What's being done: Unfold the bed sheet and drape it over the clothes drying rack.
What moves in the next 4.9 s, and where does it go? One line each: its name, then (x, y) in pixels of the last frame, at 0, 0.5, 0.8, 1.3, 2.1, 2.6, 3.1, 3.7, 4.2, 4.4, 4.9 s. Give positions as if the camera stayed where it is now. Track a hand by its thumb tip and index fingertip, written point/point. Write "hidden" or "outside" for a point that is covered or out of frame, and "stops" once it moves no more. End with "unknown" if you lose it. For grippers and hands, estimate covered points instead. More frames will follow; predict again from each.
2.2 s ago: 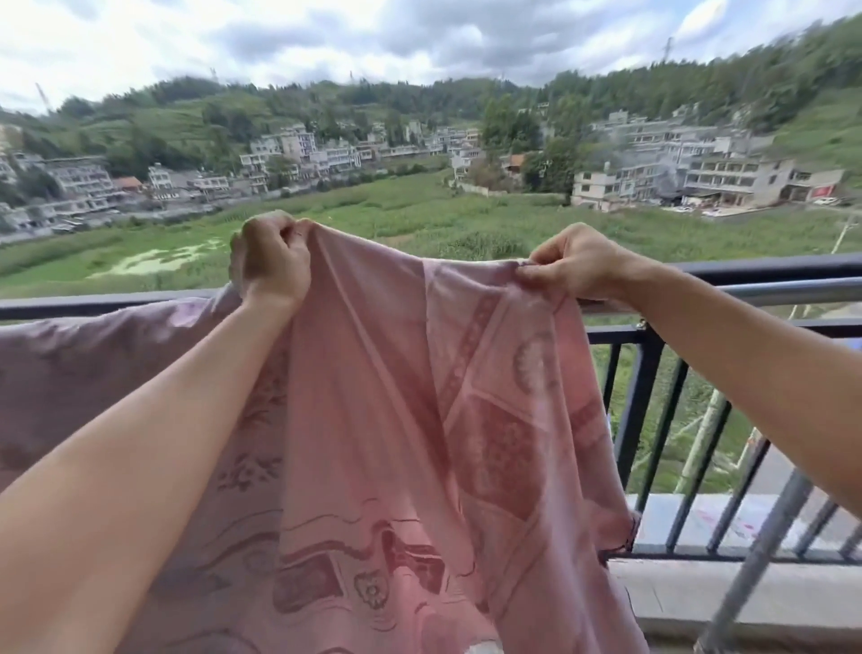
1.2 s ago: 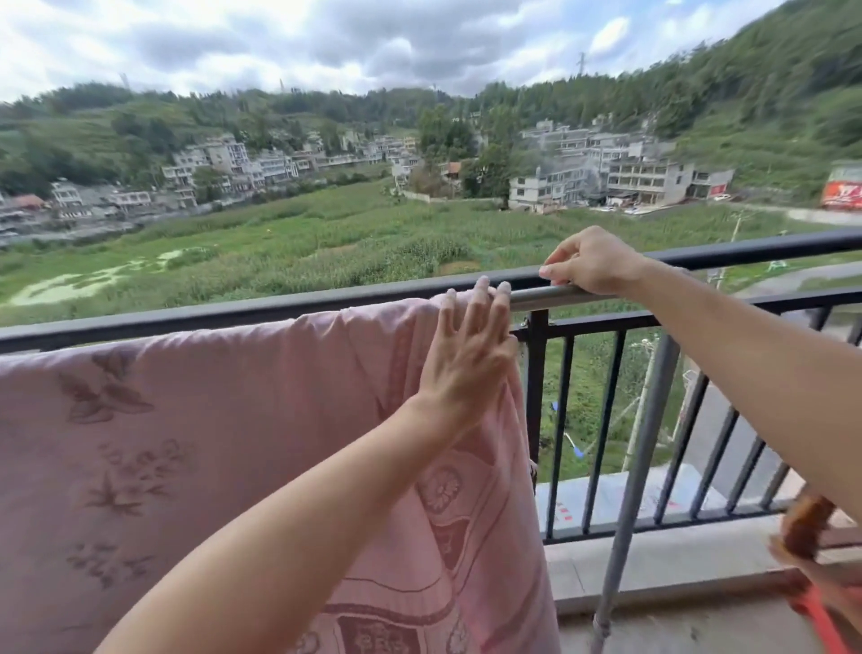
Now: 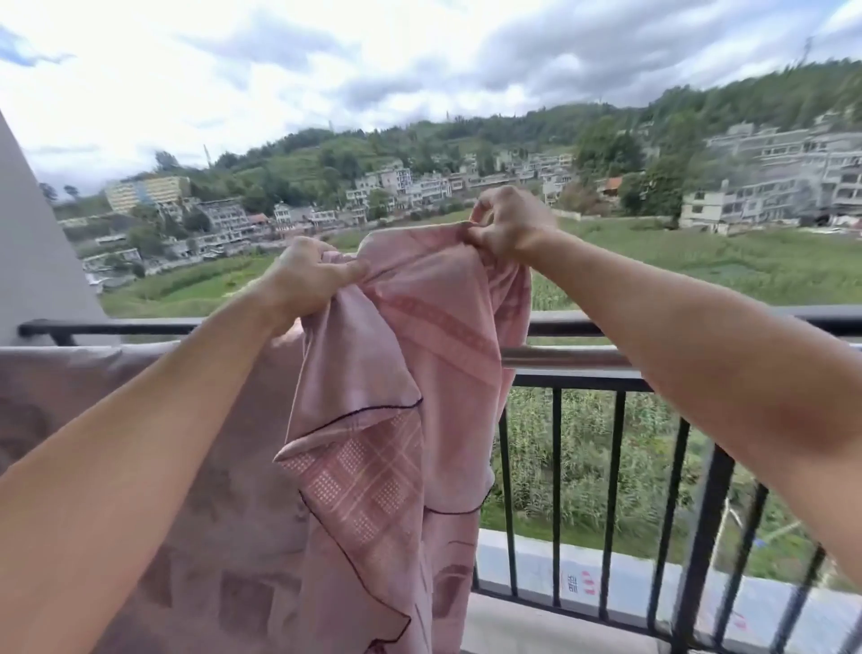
pink patterned bed sheet: (310, 458) (302, 479) (249, 467) (299, 423) (362, 376) (399, 366) (378, 351) (392, 379) (359, 373) (352, 396) (348, 374)
left hand: (377, 259)/(342, 278) (317, 281)/(322, 291) (277, 265)/(264, 281) (300, 262)/(311, 265) (355, 204)/(348, 228) (405, 199)/(386, 239) (320, 211)/(311, 207) (454, 316)/(402, 273) (282, 298)/(257, 269) (292, 313)/(275, 300) (290, 248)/(278, 233)
right hand: (461, 235)/(471, 230) (370, 424)/(381, 397) (365, 285)/(361, 295) (416, 227)/(424, 225) (529, 214)/(537, 223) (533, 156)/(530, 164) (537, 152)/(550, 150) (491, 293)/(504, 306) (534, 158)/(537, 167) (460, 257)/(472, 255) (500, 199)/(499, 206)

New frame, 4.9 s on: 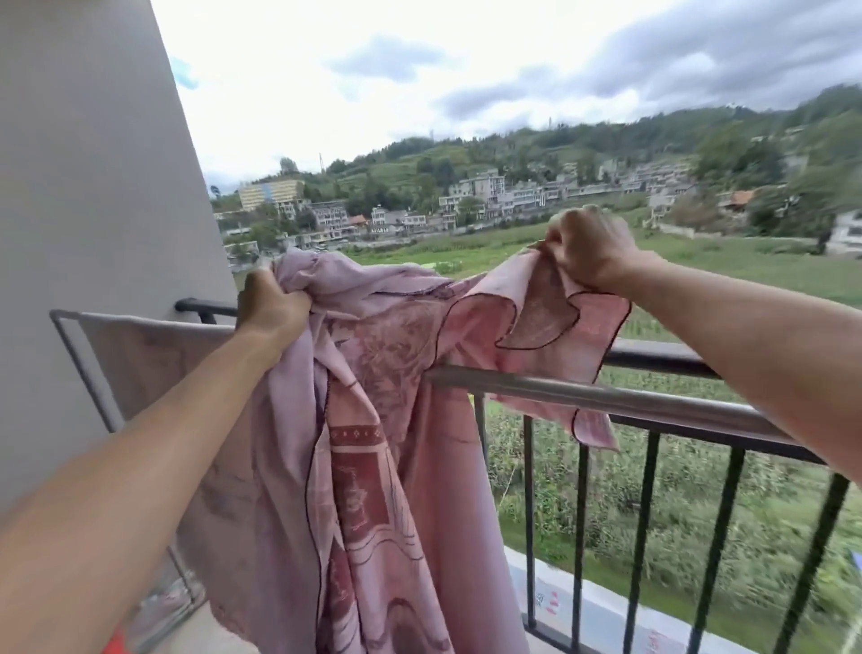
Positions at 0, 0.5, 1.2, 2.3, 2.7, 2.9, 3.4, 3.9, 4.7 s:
pink patterned bed sheet: (343, 438) (401, 468) (637, 454) outside outside outside outside hidden hidden
left hand: (298, 294)/(290, 276) (392, 303)/(390, 293) outside/(833, 186) (745, 350)/(726, 358) outside outside unknown
right hand: (555, 246)/(554, 253) (575, 360)/(558, 328) outside/(852, 120) outside unknown

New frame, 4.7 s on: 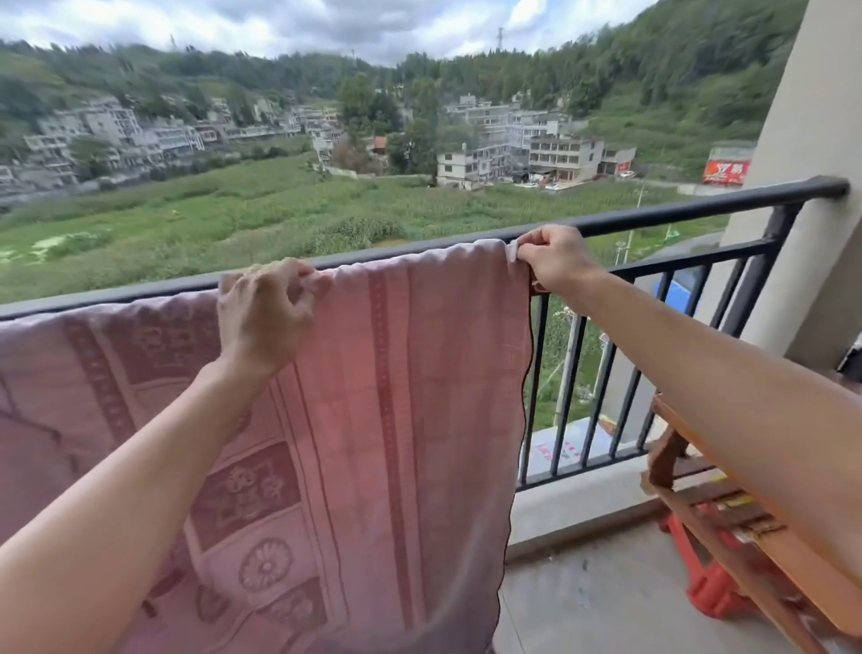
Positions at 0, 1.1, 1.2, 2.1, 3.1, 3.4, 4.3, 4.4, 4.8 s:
pink patterned bed sheet: (290, 458) (81, 638) (80, 623) (344, 474) (203, 532) (189, 560) (278, 491) (285, 481) (170, 510)
left hand: (326, 271)/(315, 271) (54, 520)/(31, 510) (43, 516)/(20, 504) (332, 258)/(325, 263) outside outside (150, 484)/(165, 483) (199, 498)/(209, 498) outside
right hand: (513, 250)/(511, 255) (398, 330)/(432, 296) (391, 307)/(427, 298) (685, 191)/(695, 184) (226, 321)/(234, 268) (283, 282)/(280, 281) (367, 365)/(375, 367) (391, 387)/(400, 389) (235, 337)/(238, 300)

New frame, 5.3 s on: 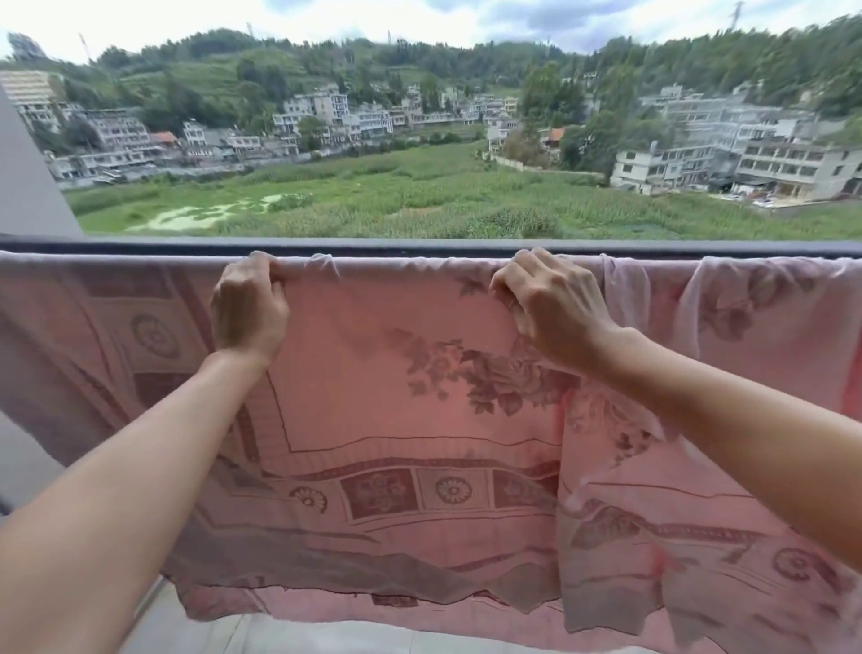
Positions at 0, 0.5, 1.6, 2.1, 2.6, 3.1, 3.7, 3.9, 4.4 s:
pink patterned bed sheet: (451, 438) (409, 411) (270, 389) (158, 459) (365, 534) (325, 531) (439, 591) (455, 600) (443, 558)
left hand: (271, 283)/(270, 274) (155, 370)/(148, 361) (63, 260)/(59, 272) outside (74, 328)/(79, 337) outside (65, 348)/(75, 357) (44, 273)/(15, 294) (33, 226)/(4, 248)
right hand: (508, 287)/(508, 288) (330, 278)/(327, 245) (184, 250)/(197, 249) (112, 237)/(136, 237) (277, 368)/(288, 340) (391, 258)/(392, 252) (382, 274)/(406, 249) (427, 238)/(440, 240) (343, 240)/(360, 247)

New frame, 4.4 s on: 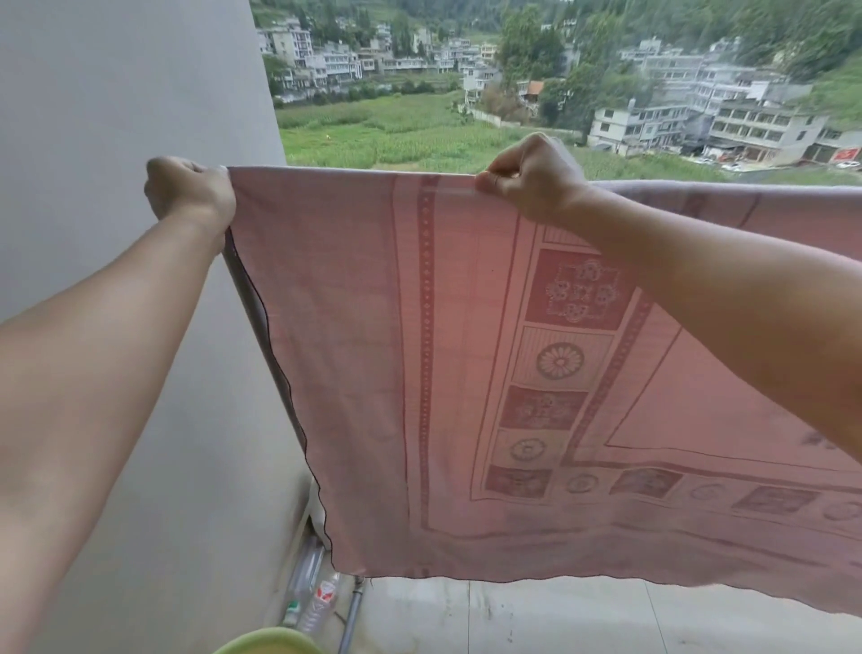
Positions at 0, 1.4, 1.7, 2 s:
pink patterned bed sheet: (566, 384) (715, 351) (807, 332) (807, 332)
left hand: (216, 165)/(210, 182) (522, 186)/(516, 185) (701, 199)/(691, 163) (663, 195)/(648, 166)
right hand: (474, 182)/(478, 188) (787, 203)/(777, 203) outside outside

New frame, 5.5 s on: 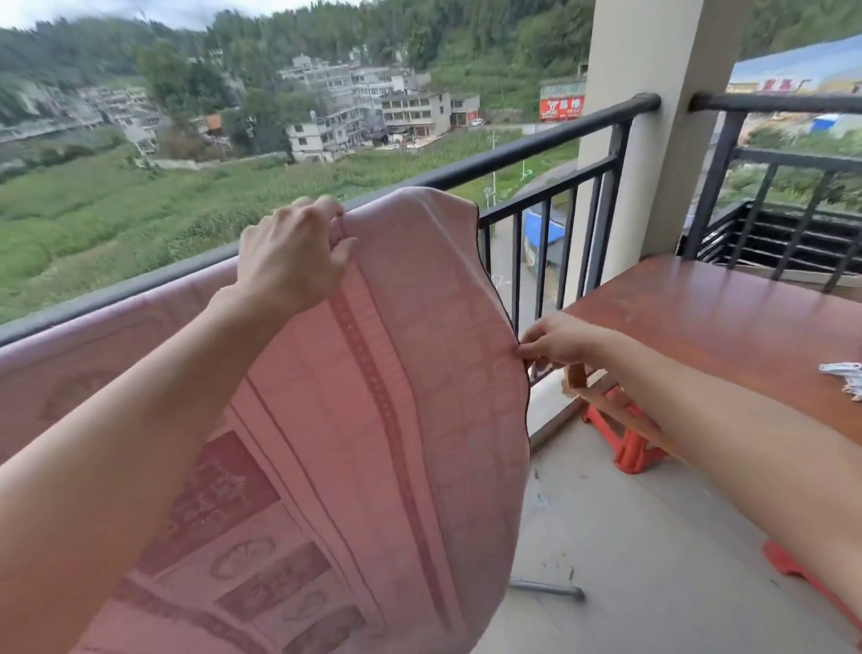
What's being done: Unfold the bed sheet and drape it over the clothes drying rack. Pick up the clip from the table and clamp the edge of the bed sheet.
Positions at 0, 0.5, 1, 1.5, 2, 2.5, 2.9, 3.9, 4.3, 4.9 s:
pink patterned bed sheet: (303, 438) (346, 401) (519, 373) stops
white plastic clip: (840, 368) (840, 368) (840, 368) (840, 368) (840, 368) (840, 368) (848, 368) outside outside (652, 322)
white plastic clip: (854, 384) (854, 384) (854, 384) (854, 384) (854, 384) (854, 384) (854, 384) outside (824, 359) (603, 352)
left hand: (356, 230)/(340, 209) (431, 194)/(418, 197) (575, 223)/(580, 217) (781, 375)/(762, 373) (791, 373)/(778, 372) (794, 373)/(785, 376) (825, 366)/(821, 365) outside (823, 359)/(818, 352) (606, 342)/(600, 352)
right hand: (514, 352)/(521, 361) (462, 251)/(464, 259) (617, 317)/(623, 320) outside outside outside outside/(859, 377) outside outside (649, 320)/(638, 317)

